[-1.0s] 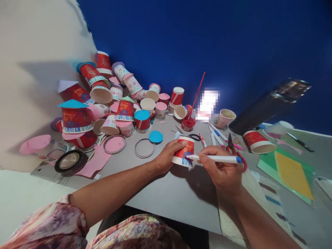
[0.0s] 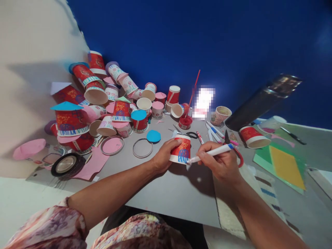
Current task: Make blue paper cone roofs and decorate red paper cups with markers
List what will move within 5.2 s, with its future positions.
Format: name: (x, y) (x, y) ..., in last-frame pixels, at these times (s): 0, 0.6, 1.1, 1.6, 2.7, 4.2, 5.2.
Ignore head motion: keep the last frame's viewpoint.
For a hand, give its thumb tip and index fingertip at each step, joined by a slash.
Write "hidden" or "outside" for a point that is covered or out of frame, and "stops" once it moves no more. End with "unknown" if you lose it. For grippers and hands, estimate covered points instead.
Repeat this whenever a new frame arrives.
red paper cup with blue marker drawings: (181, 150) (181, 150) (181, 148) (180, 148) (171, 147) (174, 154) (174, 154)
white marker with blue end: (211, 154) (210, 154) (220, 142) (200, 144) (208, 148) (207, 154) (209, 154)
left hand: (182, 139)/(186, 144) (182, 139)/(187, 143) (179, 138)/(187, 141) (184, 138)/(186, 138) (168, 139)/(175, 137) (176, 147)/(180, 142) (176, 147)/(180, 143)
right hand: (197, 151)/(198, 159) (196, 151)/(197, 158) (212, 137)/(208, 144) (196, 142)/(192, 135) (200, 145)/(197, 147) (195, 153)/(193, 149) (197, 151)/(195, 150)

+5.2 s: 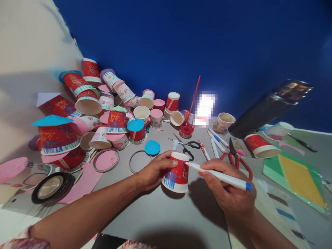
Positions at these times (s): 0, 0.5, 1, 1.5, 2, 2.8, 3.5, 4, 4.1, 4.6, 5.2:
white marker with blue end: (219, 176) (218, 176) (221, 175) (222, 175) (219, 179) (220, 181) (219, 184) (224, 181) (222, 180) (219, 183) (227, 175)
right hand: (204, 172)/(202, 170) (203, 172)/(200, 170) (206, 169)/(204, 170) (206, 169)/(203, 169) (203, 174)/(202, 177) (203, 175)/(201, 177) (203, 176)/(199, 180) (206, 174)/(204, 174) (205, 175)/(203, 174) (203, 176)/(201, 180) (211, 170)/(208, 162)

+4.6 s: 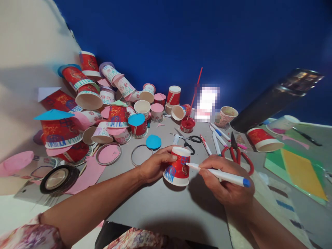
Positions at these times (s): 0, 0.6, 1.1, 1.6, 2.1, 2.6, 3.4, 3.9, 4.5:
red paper cup with blue marker drawings: (178, 167) (179, 165) (190, 159) (201, 215) (212, 241) (191, 162) (190, 164) (185, 156) (185, 156)
white marker with blue end: (219, 174) (227, 167) (225, 152) (218, 151) (210, 152) (227, 149) (219, 149) (229, 174) (226, 175)
left hand: (178, 160)/(186, 152) (178, 156)/(185, 149) (177, 159)/(186, 149) (189, 194)/(200, 156) (199, 235)/(234, 243) (192, 167)/(191, 143) (184, 181)/(197, 143) (182, 173)/(184, 140) (181, 174)/(184, 140)
right hand: (203, 168)/(200, 172) (211, 162)/(208, 154) (212, 152)/(213, 143) (207, 149)/(205, 145) (202, 151)/(199, 147) (216, 150)/(213, 139) (208, 150)/(206, 141) (208, 169)/(206, 170) (207, 168)/(205, 167)

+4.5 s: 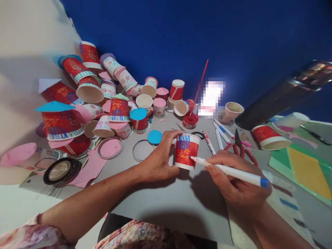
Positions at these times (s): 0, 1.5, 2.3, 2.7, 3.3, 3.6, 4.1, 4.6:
white marker with blue end: (230, 171) (229, 173) (231, 171) (238, 170) (241, 172) (239, 174) (238, 177) (232, 177)
right hand: (209, 164)/(208, 163) (210, 165)/(206, 167) (211, 164)/(208, 165) (216, 163)/(214, 164) (217, 165)/(215, 168) (216, 166)/(213, 172) (215, 169)/(213, 172) (210, 170)/(207, 173)

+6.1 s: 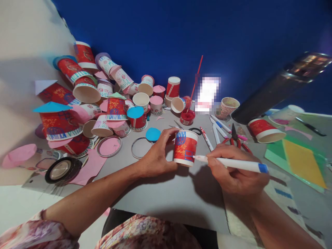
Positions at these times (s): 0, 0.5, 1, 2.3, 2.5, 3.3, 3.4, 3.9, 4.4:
red paper cup with blue marker drawings: (185, 148) (186, 148) (187, 150) (189, 155) (189, 155) (190, 143) (191, 147) (189, 142) (179, 138)
white marker with blue end: (230, 163) (235, 161) (230, 161) (229, 144) (218, 146) (232, 137) (226, 135) (218, 149) (208, 137)
left hand: (182, 165)/(182, 133) (184, 166)/(183, 133) (182, 168)/(183, 134) (180, 170)/(188, 137) (181, 171)/(188, 134) (182, 149)/(176, 132) (181, 152)/(177, 131) (189, 164)/(176, 130) (171, 157)/(176, 122)
right hand: (210, 157)/(208, 162) (213, 155)/(211, 157) (210, 155)/(209, 159) (214, 140)/(213, 131) (204, 144)/(202, 136) (219, 133)/(220, 127) (211, 136)/(212, 127) (209, 144)/(204, 139) (210, 143)/(203, 125)

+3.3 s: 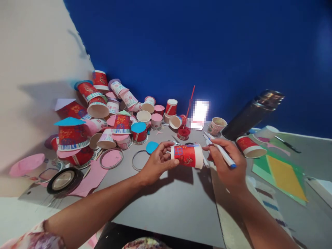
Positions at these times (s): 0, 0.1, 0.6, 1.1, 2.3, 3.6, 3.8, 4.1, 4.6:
red paper cup with blue marker drawings: (187, 156) (188, 159) (186, 154) (178, 150) (177, 167) (175, 169) (174, 166) (176, 163) (176, 163)
white marker with blue end: (220, 151) (216, 149) (210, 161) (202, 150) (193, 159) stops
left hand: (180, 160)/(175, 146) (180, 162)/(176, 145) (186, 174)/(175, 144) (171, 168)/(175, 136) (164, 176)/(179, 157) (169, 182)/(178, 156) (167, 179)/(177, 154) (166, 172)/(176, 150) (165, 171)/(175, 150)
right hand: (211, 147)/(211, 142) (204, 149)/(205, 142) (203, 157)/(199, 152) (205, 156)/(198, 140) (222, 144)/(223, 148) unknown

